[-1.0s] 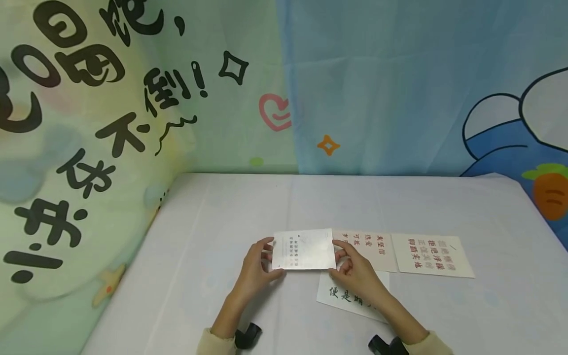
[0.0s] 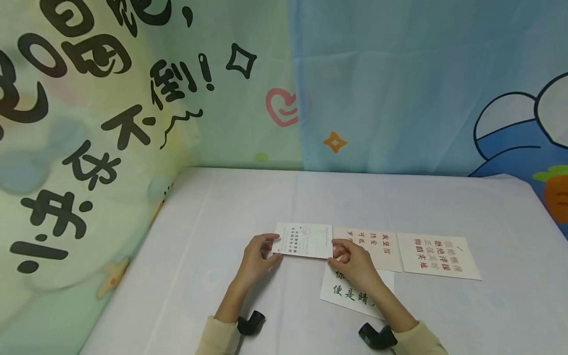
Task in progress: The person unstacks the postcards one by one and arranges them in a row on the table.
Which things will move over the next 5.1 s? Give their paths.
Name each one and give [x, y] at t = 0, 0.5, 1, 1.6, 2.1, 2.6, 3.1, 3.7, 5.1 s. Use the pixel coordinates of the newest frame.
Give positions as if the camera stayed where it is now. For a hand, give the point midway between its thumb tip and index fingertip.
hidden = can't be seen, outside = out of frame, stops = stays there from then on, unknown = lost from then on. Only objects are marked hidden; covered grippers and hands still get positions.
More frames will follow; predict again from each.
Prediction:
left hand: [291, 243] [290, 244] [290, 243] [291, 241] [295, 243] [303, 248] [312, 253] [326, 268] [341, 289]
right hand: [341, 248] [341, 248] [343, 247] [353, 248] [360, 255] [368, 266] [378, 272] [399, 278] [407, 285]

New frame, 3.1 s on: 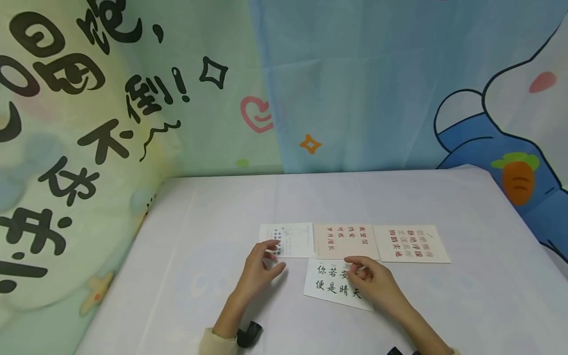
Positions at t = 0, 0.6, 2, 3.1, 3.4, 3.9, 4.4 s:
left hand: [293, 251] [307, 263] [322, 282] [324, 287] [325, 287] [325, 286] [326, 280]
right hand: [355, 263] [374, 267] [382, 273] [386, 273] [388, 274] [389, 271] [387, 268]

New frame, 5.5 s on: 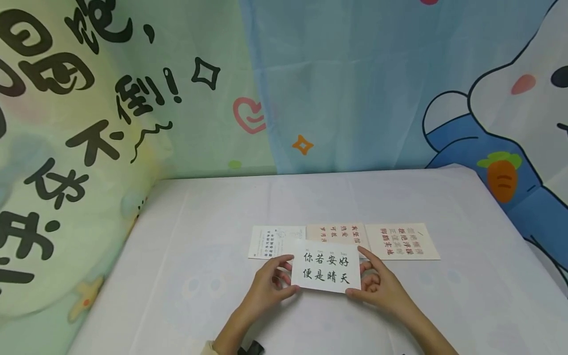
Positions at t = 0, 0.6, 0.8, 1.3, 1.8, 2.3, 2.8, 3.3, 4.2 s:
white postcard with large dark calligraphy: [326, 266] [315, 260] [311, 259] [301, 251] [292, 246] [280, 243] [271, 242] [264, 240] [251, 237]
left hand: [308, 269] [297, 263] [293, 262] [284, 256] [274, 253] [264, 252] [256, 251] [249, 249] [237, 246]
right hand: [361, 264] [350, 261] [346, 259] [337, 254] [327, 251] [316, 249] [308, 248] [300, 246] [288, 245]

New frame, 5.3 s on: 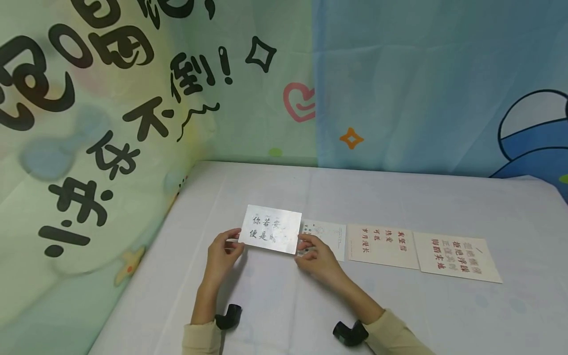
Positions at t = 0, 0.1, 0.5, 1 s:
right hand: [308, 245] [306, 246] [299, 247] [296, 244]

